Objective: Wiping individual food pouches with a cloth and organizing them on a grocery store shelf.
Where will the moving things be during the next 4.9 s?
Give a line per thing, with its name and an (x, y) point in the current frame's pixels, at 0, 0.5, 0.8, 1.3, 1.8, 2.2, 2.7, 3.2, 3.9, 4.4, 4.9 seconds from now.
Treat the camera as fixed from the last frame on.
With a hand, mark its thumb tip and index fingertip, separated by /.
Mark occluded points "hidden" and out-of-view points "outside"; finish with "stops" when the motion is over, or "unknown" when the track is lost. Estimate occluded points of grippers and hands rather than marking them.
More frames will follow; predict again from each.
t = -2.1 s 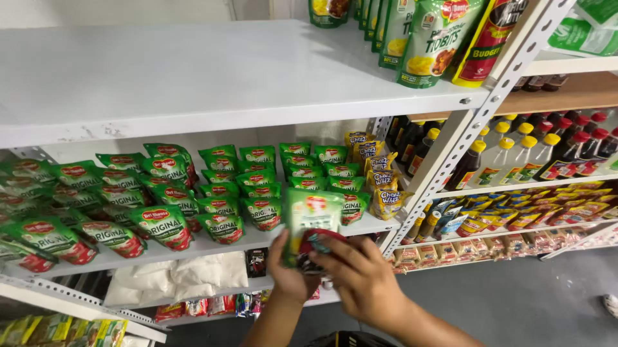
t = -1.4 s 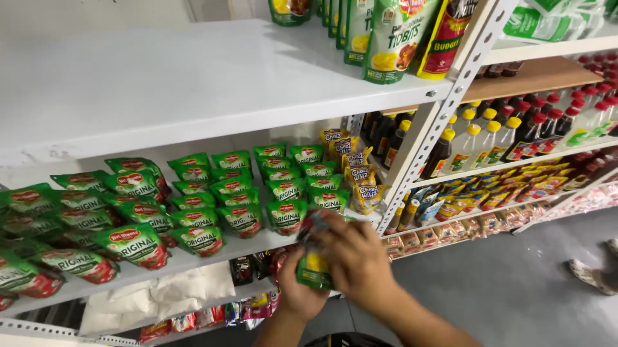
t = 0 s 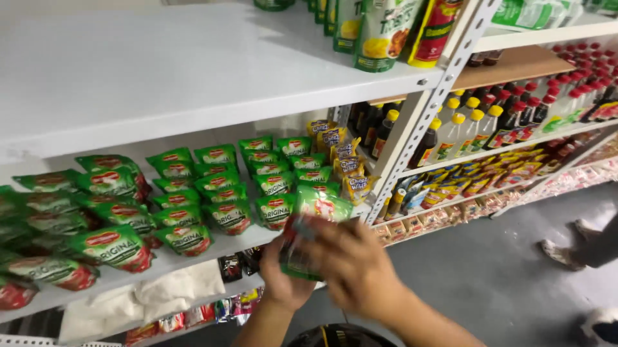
green pineapple tidbits pouch: (314, 231) (293, 237) (305, 241) (293, 236) (305, 240) (312, 234) (308, 235) (313, 233) (366, 241) (355, 246) (341, 243)
dark red patterned cloth: (302, 241) (305, 257) (314, 227) (300, 248) (307, 262) (316, 252) (318, 260) (338, 252) (379, 219) (366, 236) (356, 245)
left hand: (284, 235)/(306, 223) (264, 240)/(287, 230) (282, 242)/(304, 225) (267, 240)/(290, 230) (278, 244)/(296, 235) (287, 239)/(303, 238) (311, 260)/(287, 249) (288, 242)/(311, 230) (347, 245)/(362, 230) (340, 251)/(351, 241) (319, 251)/(333, 239)
right hand: (322, 271)/(298, 239) (311, 289)/(301, 263) (331, 247)/(319, 230) (310, 273)/(297, 253) (315, 287)/(302, 269) (332, 275)/(314, 259) (329, 284)/(315, 268) (351, 272)/(338, 258) (387, 235)/(380, 220) (380, 252)/(366, 240) (371, 260)/(357, 253)

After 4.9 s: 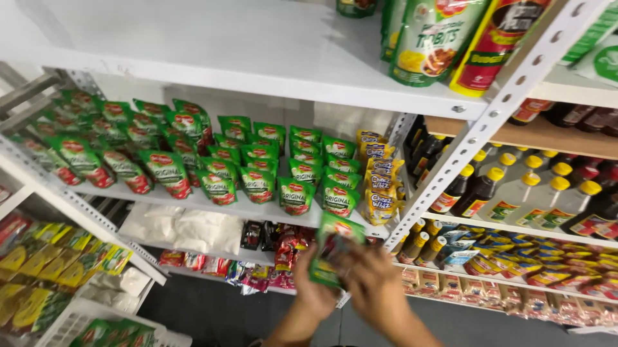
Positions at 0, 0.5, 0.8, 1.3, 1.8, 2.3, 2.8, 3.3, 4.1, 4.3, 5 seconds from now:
green pineapple tidbits pouch: (335, 251) (328, 225) (322, 243) (303, 239) (294, 237) (289, 237) (275, 226) (288, 248) (296, 227) (310, 250) (321, 236)
dark red patterned cloth: (338, 253) (327, 239) (329, 224) (272, 232) (263, 229) (274, 233) (272, 223) (289, 230) (272, 234) (302, 208) (331, 235)
left hand: (311, 248)/(330, 244) (303, 221)/(317, 226) (311, 234)/(328, 235) (281, 230)/(294, 231) (274, 225)/(296, 223) (269, 227)/(285, 225) (259, 215)/(281, 217) (275, 235)/(300, 238) (275, 221)/(295, 223) (305, 229)/(322, 230) (298, 221)/(322, 225)
right hand: (347, 274)/(335, 260) (337, 265)/(322, 244) (321, 240)/(317, 228) (267, 229)/(267, 222) (265, 220)/(268, 220) (273, 243)/(276, 228) (272, 243)/(270, 228) (277, 239)/(287, 238) (261, 244)/(268, 244) (286, 219)/(298, 217) (325, 240)/(338, 233)

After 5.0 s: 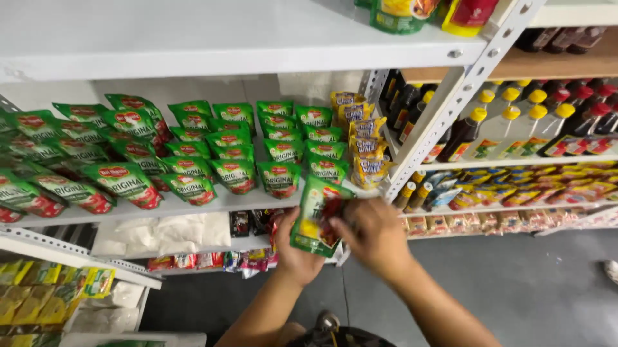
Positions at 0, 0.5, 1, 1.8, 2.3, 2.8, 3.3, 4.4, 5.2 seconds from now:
green pineapple tidbits pouch: (321, 217) (327, 227) (298, 210) (313, 204) (299, 214) (310, 228) (325, 237) (324, 206) (302, 196)
dark red patterned cloth: (336, 218) (345, 196) (312, 224) (310, 223) (314, 243) (328, 244) (344, 227) (329, 210) (349, 225)
left hand: (293, 206)/(318, 204) (301, 217)/(324, 210) (265, 206)/(297, 194) (285, 213)/(314, 204) (277, 223)/(301, 211) (289, 230)/(313, 220) (308, 242)/(332, 228) (301, 203)/(324, 205) (305, 196)/(321, 185)
right hand: (330, 224)/(342, 213) (338, 206)/(345, 205) (301, 255)/(308, 221) (310, 245)/(305, 234) (314, 260)/(312, 249) (327, 259)/(328, 250) (342, 240)/(341, 234) (327, 229)/(325, 222) (342, 233)/(349, 224)

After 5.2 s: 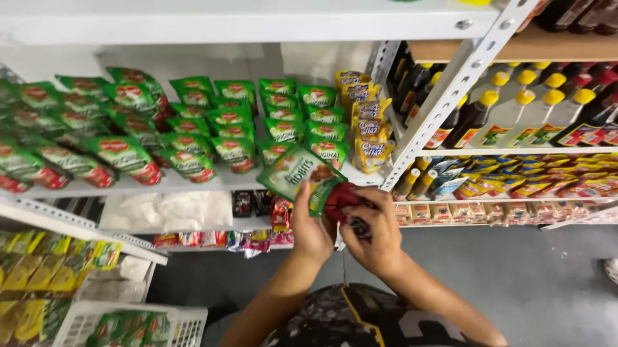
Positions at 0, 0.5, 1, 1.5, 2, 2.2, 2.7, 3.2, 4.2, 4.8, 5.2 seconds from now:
green pineapple tidbits pouch: (302, 178) (297, 172) (282, 178) (277, 185) (276, 191) (272, 193) (251, 212) (140, 304) (171, 314) (224, 251) (266, 214)
dark red patterned cloth: (348, 209) (341, 211) (333, 233) (323, 232) (328, 229) (327, 233) (287, 258) (212, 323) (128, 299) (181, 288) (262, 238)
left hand: (305, 178)/(322, 169) (321, 183)/(317, 171) (314, 202)/(301, 163) (308, 214)/(297, 186) (308, 218)/(298, 193) (303, 217)/(295, 191) (273, 237)/(265, 221) (144, 310)/(148, 299) (129, 305)/(178, 293) (184, 256)/(223, 255) (235, 205)/(265, 194)
right hand: (341, 216)/(347, 208) (326, 216)/(349, 189) (328, 211)/(332, 207) (316, 210)/(322, 204) (315, 207)/(321, 202) (312, 218)/(320, 212) (274, 237)/(282, 232) (184, 307)/(199, 299) (146, 309)/(117, 299) (206, 294)/(171, 284) (283, 249)/(251, 233)

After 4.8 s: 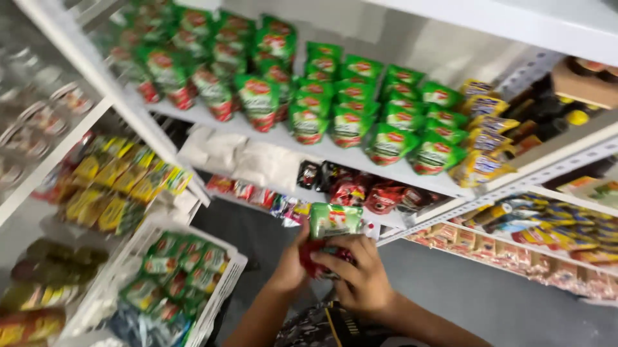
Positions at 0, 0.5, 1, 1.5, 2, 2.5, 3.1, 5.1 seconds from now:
green pineapple tidbits pouch: (334, 234) (387, 214) (406, 209) (385, 182) (390, 177) (385, 176) (378, 177) (369, 219)
dark red patterned cloth: (322, 258) (404, 238) (433, 214) (427, 218) (422, 223) (420, 217) (410, 218) (408, 199)
left hand: (300, 226)/(329, 237) (364, 196)/(389, 195) (382, 184)/(408, 192) (353, 163)/(388, 167) (355, 163)/(388, 160) (378, 166)/(401, 171) (367, 164)/(393, 171) (341, 195)/(372, 218)
right hand: (338, 272)/(318, 252) (418, 256)/(399, 231) (436, 233)/(433, 206) (428, 227)/(431, 207) (419, 225)/(425, 210) (417, 230)/(411, 212) (409, 230)/(399, 216) (435, 246)/(415, 228)

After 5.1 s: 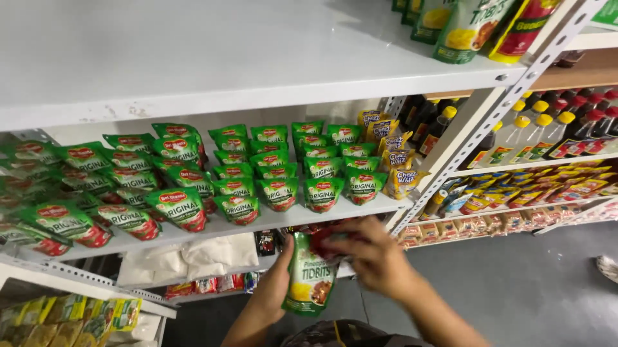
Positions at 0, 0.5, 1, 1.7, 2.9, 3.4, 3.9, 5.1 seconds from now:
green pineapple tidbits pouch: (311, 274) hidden hidden (320, 280) hidden hidden (338, 278) (359, 278)
dark red patterned cloth: (333, 243) (327, 268) (319, 297) hidden (333, 268) (357, 240) (372, 277) (382, 257)

